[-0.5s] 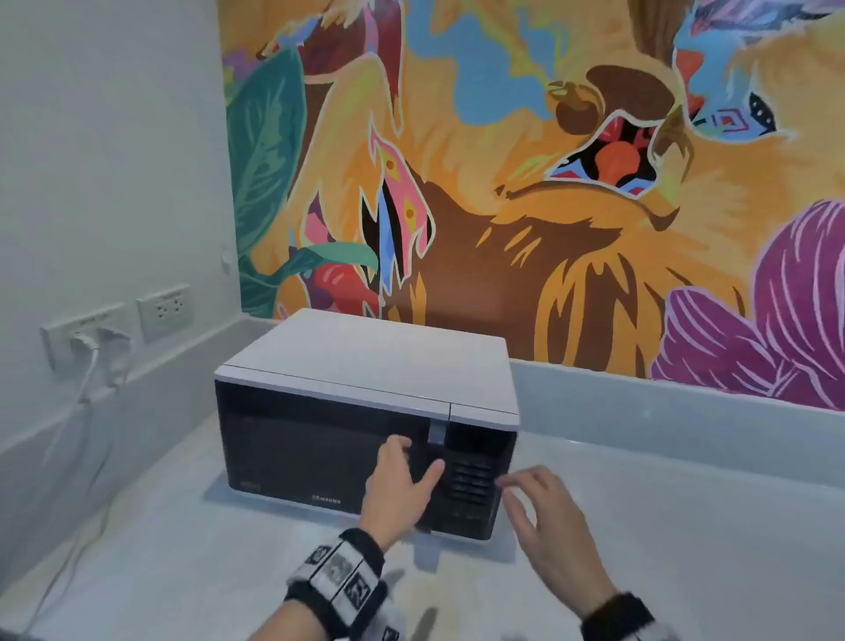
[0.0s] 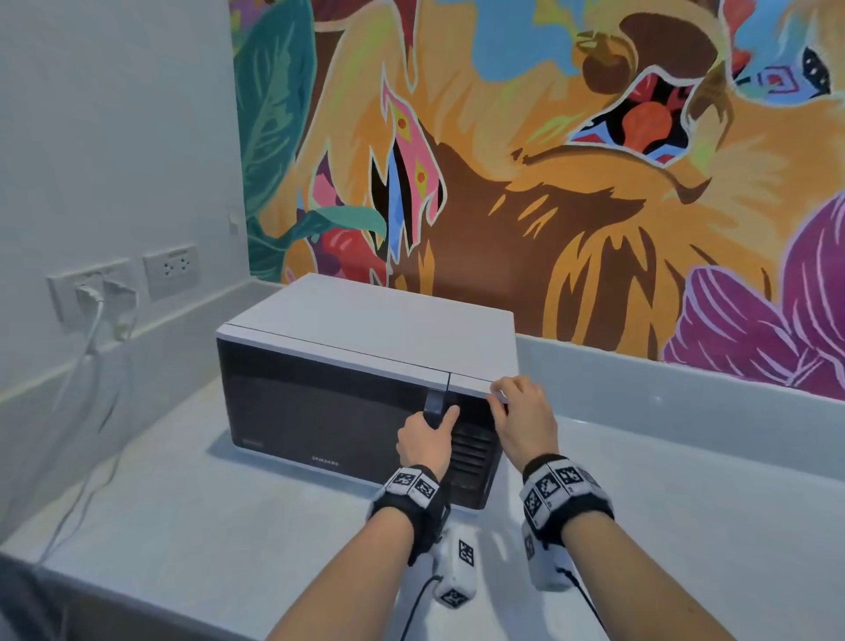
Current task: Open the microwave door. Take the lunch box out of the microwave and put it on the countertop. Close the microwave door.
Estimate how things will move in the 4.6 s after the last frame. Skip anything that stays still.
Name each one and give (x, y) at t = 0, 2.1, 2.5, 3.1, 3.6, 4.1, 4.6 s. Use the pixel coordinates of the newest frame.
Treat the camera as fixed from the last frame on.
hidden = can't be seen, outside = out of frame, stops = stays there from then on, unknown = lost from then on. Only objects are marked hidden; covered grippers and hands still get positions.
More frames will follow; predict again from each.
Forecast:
black microwave door: (330, 412) (154, 485) (154, 485) (154, 485) (154, 485) (154, 485) (207, 452)
white lunch box: hidden hidden (338, 419) (399, 581) (582, 615) (596, 602) (589, 603)

